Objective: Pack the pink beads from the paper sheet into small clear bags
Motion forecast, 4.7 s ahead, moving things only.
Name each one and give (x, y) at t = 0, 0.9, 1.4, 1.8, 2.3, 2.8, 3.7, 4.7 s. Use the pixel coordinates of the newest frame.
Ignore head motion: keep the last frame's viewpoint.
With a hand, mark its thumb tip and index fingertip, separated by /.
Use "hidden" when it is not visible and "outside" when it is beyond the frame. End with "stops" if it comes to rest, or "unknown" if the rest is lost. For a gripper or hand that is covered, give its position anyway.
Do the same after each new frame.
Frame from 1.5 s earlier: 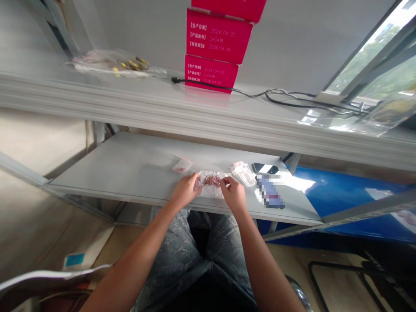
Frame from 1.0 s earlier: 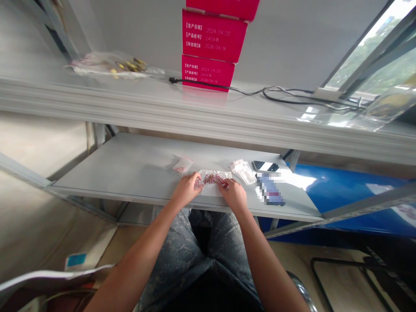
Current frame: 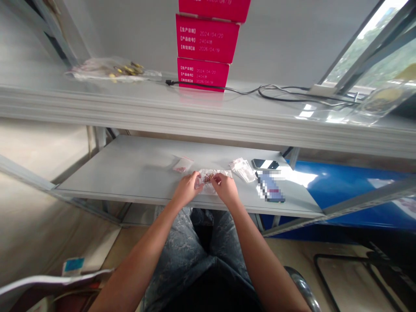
right hand: (214, 179)/(212, 181) (205, 180)/(203, 181) (210, 181)/(209, 180) (212, 182)/(212, 180) (211, 177)/(209, 179) (213, 180)/(209, 179) (208, 178)/(204, 177) (210, 173)/(208, 176)

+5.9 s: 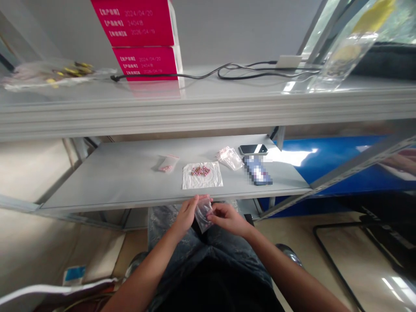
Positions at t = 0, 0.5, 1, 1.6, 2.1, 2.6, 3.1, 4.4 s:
small clear zip bag: (204, 214) (207, 216) (206, 217) (207, 221) (207, 223) (208, 223) (205, 217) (202, 215)
left hand: (198, 196)/(209, 199) (203, 206)/(205, 208) (204, 209)/(203, 213) (205, 214)/(206, 219) (205, 216)/(207, 221) (205, 215)/(204, 222) (201, 210)/(200, 216) (196, 204)/(198, 209)

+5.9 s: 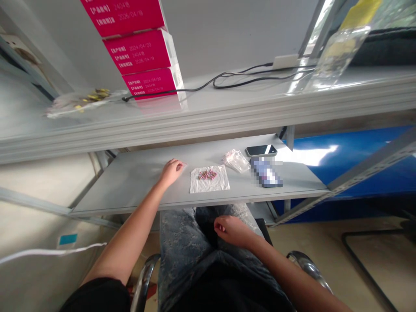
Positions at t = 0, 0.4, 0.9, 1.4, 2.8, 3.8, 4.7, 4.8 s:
small clear zip bag: hidden hidden hidden hidden (222, 198) (214, 213) stops
left hand: (181, 166)/(184, 167) (181, 170)/(185, 165) (183, 171)/(185, 165) (191, 168)/(191, 162) (212, 188)/(213, 194) (210, 226)/(213, 213) (213, 229)/(214, 210) (213, 229)/(214, 208)
right hand: (220, 231)/(216, 233) (220, 235)/(217, 238) (219, 238)/(215, 239) (220, 234)/(216, 234) (223, 225)/(221, 220) (225, 212)/(227, 218) stops

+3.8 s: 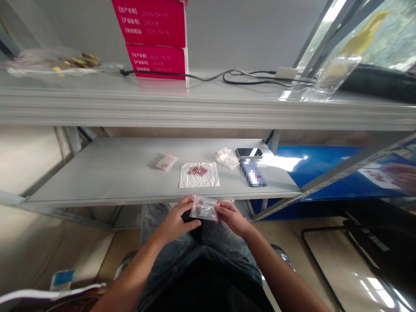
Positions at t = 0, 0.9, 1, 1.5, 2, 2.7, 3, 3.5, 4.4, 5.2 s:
small clear zip bag: (204, 208) (203, 210) (204, 210) (202, 210) (195, 210) hidden hidden hidden (181, 175) (181, 177)
left hand: (200, 221)/(202, 208) (202, 224)/(204, 205) (202, 223)/(204, 203) (198, 215)/(198, 209) (200, 218)/(197, 197) (200, 234)/(208, 230) (202, 235)/(213, 224) (197, 223)/(204, 220) (182, 178)/(183, 171) (181, 178)/(182, 174)
right hand: (215, 207)/(216, 214) (214, 209)/(212, 213) (215, 209)/(212, 213) (209, 214)/(207, 218) (212, 216)/(210, 216) (200, 250)/(194, 239) (202, 246)/(197, 235) (202, 241)/(191, 227) (213, 198)/(207, 197) (192, 173)/(192, 174)

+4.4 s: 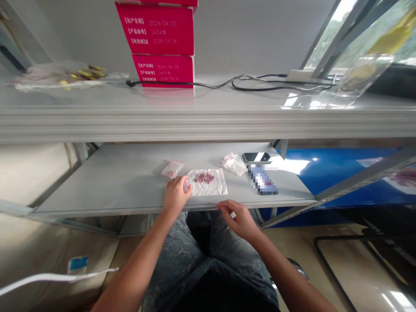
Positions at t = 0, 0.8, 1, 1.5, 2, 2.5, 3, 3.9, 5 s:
right hand: (222, 208)/(216, 207) (198, 180)/(199, 181) (198, 180)/(198, 182) (189, 181)/(187, 183) (203, 170)/(200, 170) (199, 176)/(198, 176) (192, 174)/(191, 178) (199, 174)/(198, 176) (198, 175)/(198, 176)

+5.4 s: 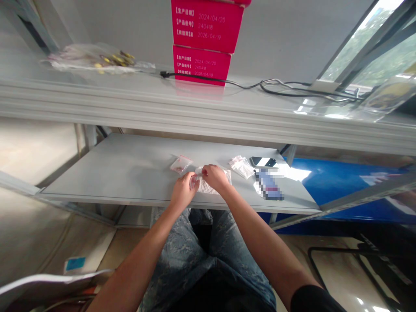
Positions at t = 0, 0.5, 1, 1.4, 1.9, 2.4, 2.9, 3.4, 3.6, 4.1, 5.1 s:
small clear zip bag: (194, 182) (192, 181) (181, 184) (186, 187) (184, 180) (193, 184) (192, 184) (185, 181) (182, 184) (180, 184) (184, 186)
left hand: (197, 182)/(197, 177) (195, 180)/(195, 176) (176, 168)/(181, 169) (184, 170)/(192, 169) (192, 176)/(189, 177) (195, 186)/(196, 184) (196, 185)/(195, 183) (193, 178)/(192, 178) (184, 171)/(185, 173) (178, 168)/(184, 170) (188, 173)/(186, 177)
right hand: (206, 174)/(203, 174) (200, 175)/(201, 174) (199, 185)/(197, 187) (194, 189)/(191, 191) (206, 182)/(203, 183) (208, 179)/(207, 180) (208, 172)/(206, 175) (212, 180)/(210, 180) (211, 181)/(209, 181) stops

